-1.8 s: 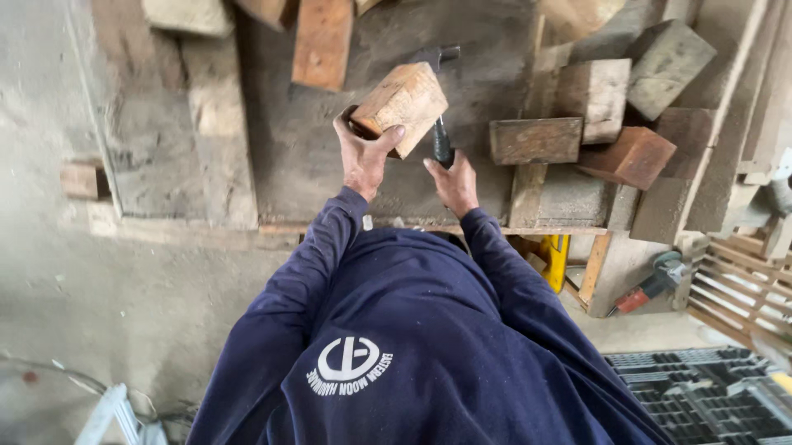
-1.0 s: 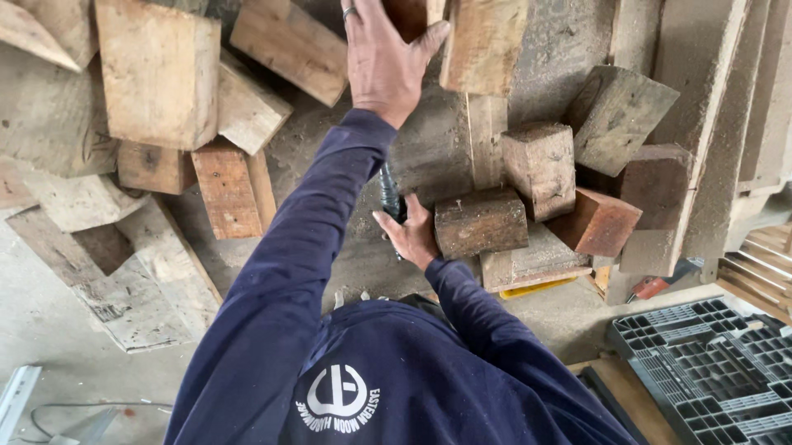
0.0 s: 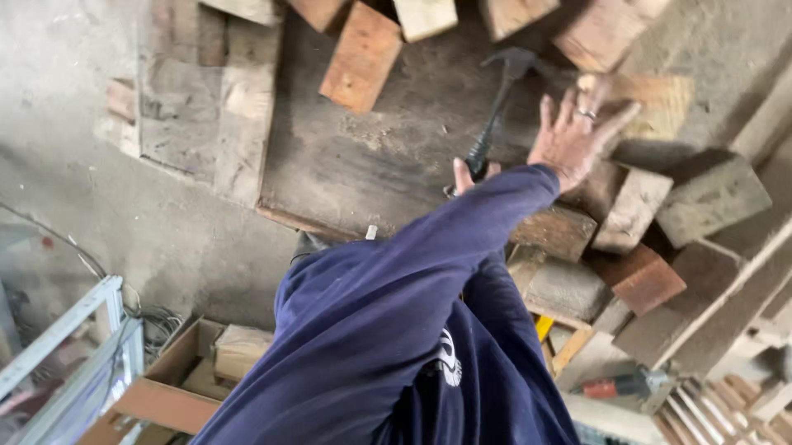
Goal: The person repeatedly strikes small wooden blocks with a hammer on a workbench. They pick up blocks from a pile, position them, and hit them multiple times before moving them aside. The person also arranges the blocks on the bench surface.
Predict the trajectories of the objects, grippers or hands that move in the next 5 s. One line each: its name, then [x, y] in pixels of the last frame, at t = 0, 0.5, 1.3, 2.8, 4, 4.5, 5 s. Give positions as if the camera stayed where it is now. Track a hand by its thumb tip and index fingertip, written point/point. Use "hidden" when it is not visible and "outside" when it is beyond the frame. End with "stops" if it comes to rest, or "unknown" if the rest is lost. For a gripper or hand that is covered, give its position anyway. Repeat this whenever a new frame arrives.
claw hammer: [495, 114] [461, 120] [450, 126] [383, 216] [383, 368] [342, 243] [353, 170]
yellowish wooden block: [646, 105] [586, 131] [288, 76] [337, 88] [339, 96] [328, 86] [330, 79]
left hand: [585, 126]/[637, 92] [539, 147]/[561, 87] [222, 62]/[284, 87] [314, 136]/[283, 58] [315, 137]/[274, 62] [312, 129]/[264, 54] [306, 132]/[260, 54]
right hand: [456, 157]/[470, 165] [431, 172]/[446, 169] [421, 163]/[438, 169] [346, 288]/[333, 251] [365, 334]/[356, 303] [319, 288]/[308, 255] [315, 232]/[322, 236]

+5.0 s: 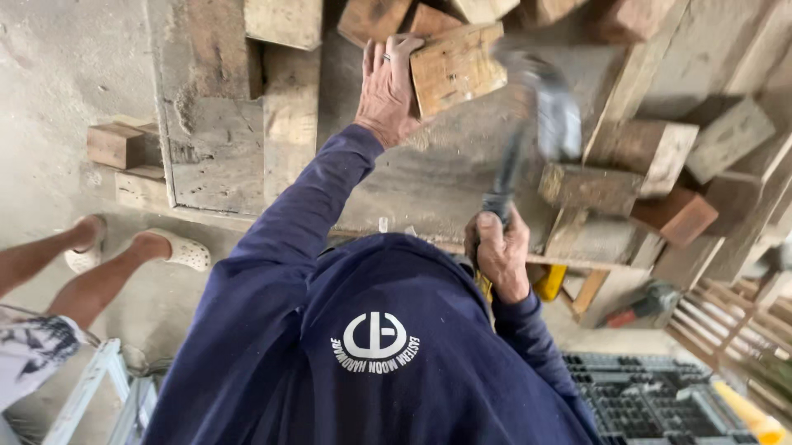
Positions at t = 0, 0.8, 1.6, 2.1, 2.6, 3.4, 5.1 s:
claw hammer: [516, 155] [490, 143] [604, 178] [516, 151] [494, 177] [534, 156] [478, 155]
yellowish wooden block: [458, 69] [455, 80] [455, 77] [447, 81] [441, 92] [417, 90] [414, 112]
left hand: [433, 125]/[413, 46] [436, 124]/[415, 50] [435, 119]/[410, 55] [432, 125]/[404, 51] [395, 99]/[415, 115] [432, 150]/[365, 94] [407, 151]/[373, 98]
right hand: [480, 221]/[473, 225] [476, 203]/[476, 206] [521, 232]/[503, 216] [496, 200]/[487, 203] [476, 212]/[473, 229] [501, 212]/[483, 212] [480, 212]/[481, 203]

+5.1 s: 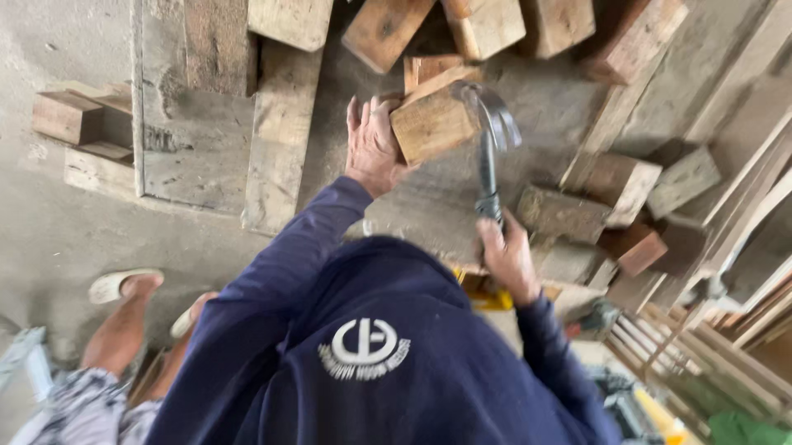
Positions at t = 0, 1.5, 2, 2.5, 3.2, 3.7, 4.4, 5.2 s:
claw hammer: [488, 167] [616, 300] [692, 373] [469, 182] [551, 148] [523, 140] [527, 102] [504, 168]
yellowish wooden block: [436, 119] [457, 99] [464, 98] [450, 102] hidden hidden hidden hidden
dark weathered wooden block: [563, 215] [563, 215] [563, 215] [563, 215] [563, 215] [563, 215] [549, 181] [417, 75]
left hand: [422, 156]/[398, 100] [441, 133]/[414, 80] [446, 135]/[420, 80] [435, 146]/[409, 77] unknown
right hand: [485, 223]/[484, 214] [514, 248]/[512, 228] [583, 312]/[554, 270] [460, 233]/[453, 237] [518, 192]/[517, 197] [503, 175]/[514, 184] [510, 183]/[503, 173] [468, 228]/[467, 223]

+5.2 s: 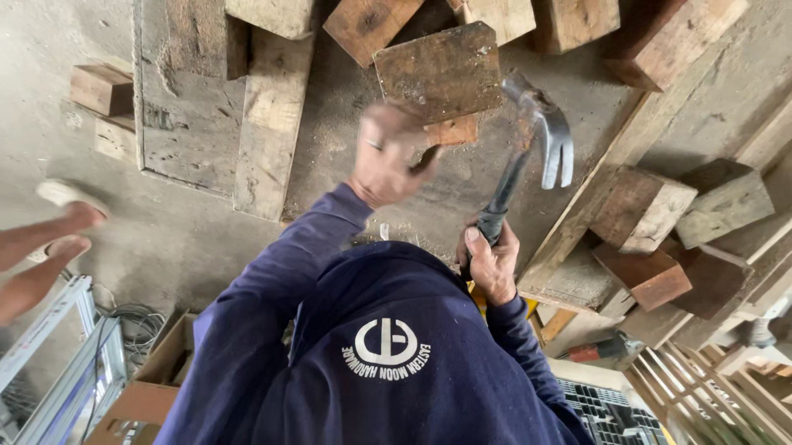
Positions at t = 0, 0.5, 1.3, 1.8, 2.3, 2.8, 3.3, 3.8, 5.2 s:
claw hammer: [514, 173] [519, 183] [508, 178] [501, 172] [489, 178] [513, 202] [689, 410] [735, 396] [600, 177]
dark weathered wooden block: [438, 74] [432, 101] [446, 114] [444, 111] [435, 114] [412, 59] [489, 84] [492, 79] [530, 28]
left hand: [439, 148]/[430, 109] [414, 154]/[363, 68] [407, 172]/[369, 85] [409, 172]/[366, 89] [403, 175]/[365, 89] [384, 115]/[337, 49] [454, 151]/[414, 57] [459, 152]/[417, 59] [535, 96]/[460, 2]
right hand: [471, 229]/[472, 224] [475, 239]/[473, 233] [519, 228]/[493, 226] [489, 219]/[490, 214] [493, 207]/[486, 216] [476, 237]/[467, 240] [618, 382]/[592, 321] [695, 363]/[657, 308] [554, 216]/[530, 221]

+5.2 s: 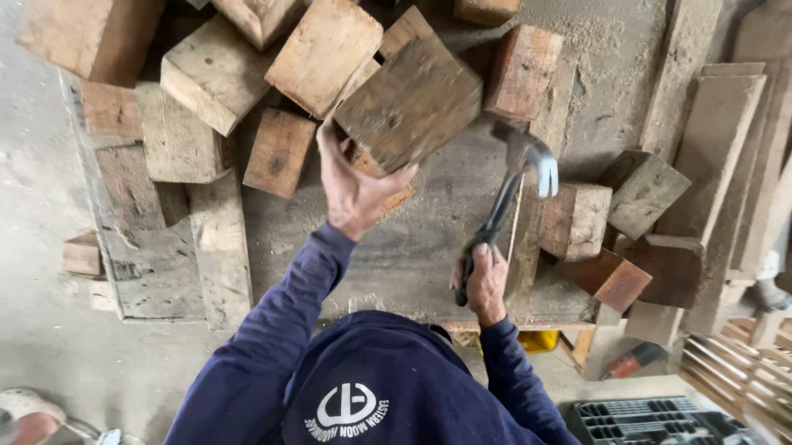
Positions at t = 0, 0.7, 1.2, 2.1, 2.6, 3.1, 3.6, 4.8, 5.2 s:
claw hammer: [505, 198] [475, 169] [459, 153] [437, 227] [419, 232] [444, 242] [405, 228] [422, 220] [442, 222]
brown block with pale face: [573, 220] [573, 220] [559, 222] [294, 193] [367, 158] [381, 160] [382, 165] [384, 160] [376, 149]
left hand: [413, 160]/[333, 112] [571, 169]/[587, 96] [567, 193]/[615, 199] [293, 234]/[248, 181] [352, 204]/[302, 150] [349, 198]/[320, 147] [349, 204]/[323, 158] [352, 206]/[323, 158] [363, 195]/[315, 152]
right hand: [480, 242]/[466, 251] [480, 200]/[473, 199] [454, 211]/[450, 205] [419, 277]/[423, 276] [398, 285]/[400, 284] [417, 297]/[420, 286] [417, 270]/[419, 264] [413, 271]/[413, 278] [422, 274]/[419, 277]

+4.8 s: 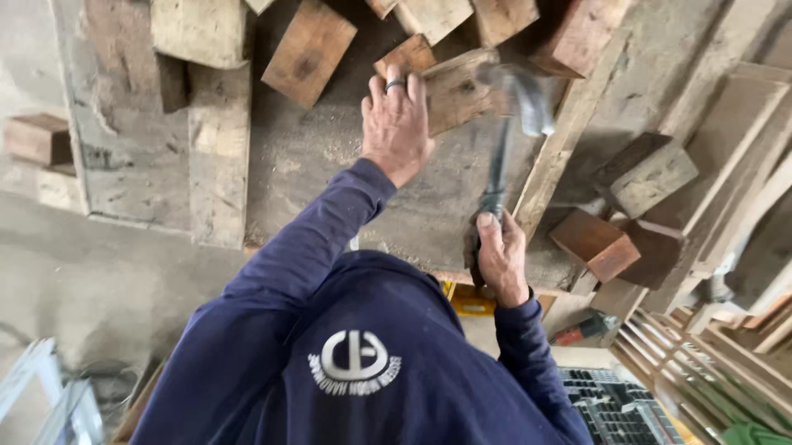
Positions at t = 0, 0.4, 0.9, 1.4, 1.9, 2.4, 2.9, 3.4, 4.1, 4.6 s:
claw hammer: [501, 161] [530, 165] [465, 167] [466, 160] [689, 346] [660, 301] [645, 261] [625, 168] [465, 174] [520, 152]
brown block with pale face: [462, 90] [461, 74] [401, 99] [395, 90] [398, 82] [400, 90] [403, 82] [406, 77] [424, 84] [662, 16]
left hand: [426, 134]/[412, 70] [453, 120]/[408, 60] [335, 93]/[358, 107] [400, 140]/[336, 64] [389, 127]/[348, 65] [386, 139]/[350, 75] [394, 132]/[353, 68] [397, 138]/[358, 72] [405, 140]/[370, 69] [609, 67]/outside
right hand: [483, 214]/[476, 222] [498, 217]/[487, 221] [453, 221]/[451, 226] [451, 211]/[451, 215] [626, 322]/[581, 261] [625, 313]/[584, 249] [591, 291]/[555, 251] [560, 262]/[538, 248] [456, 215]/[452, 223] [489, 189]/[485, 196]

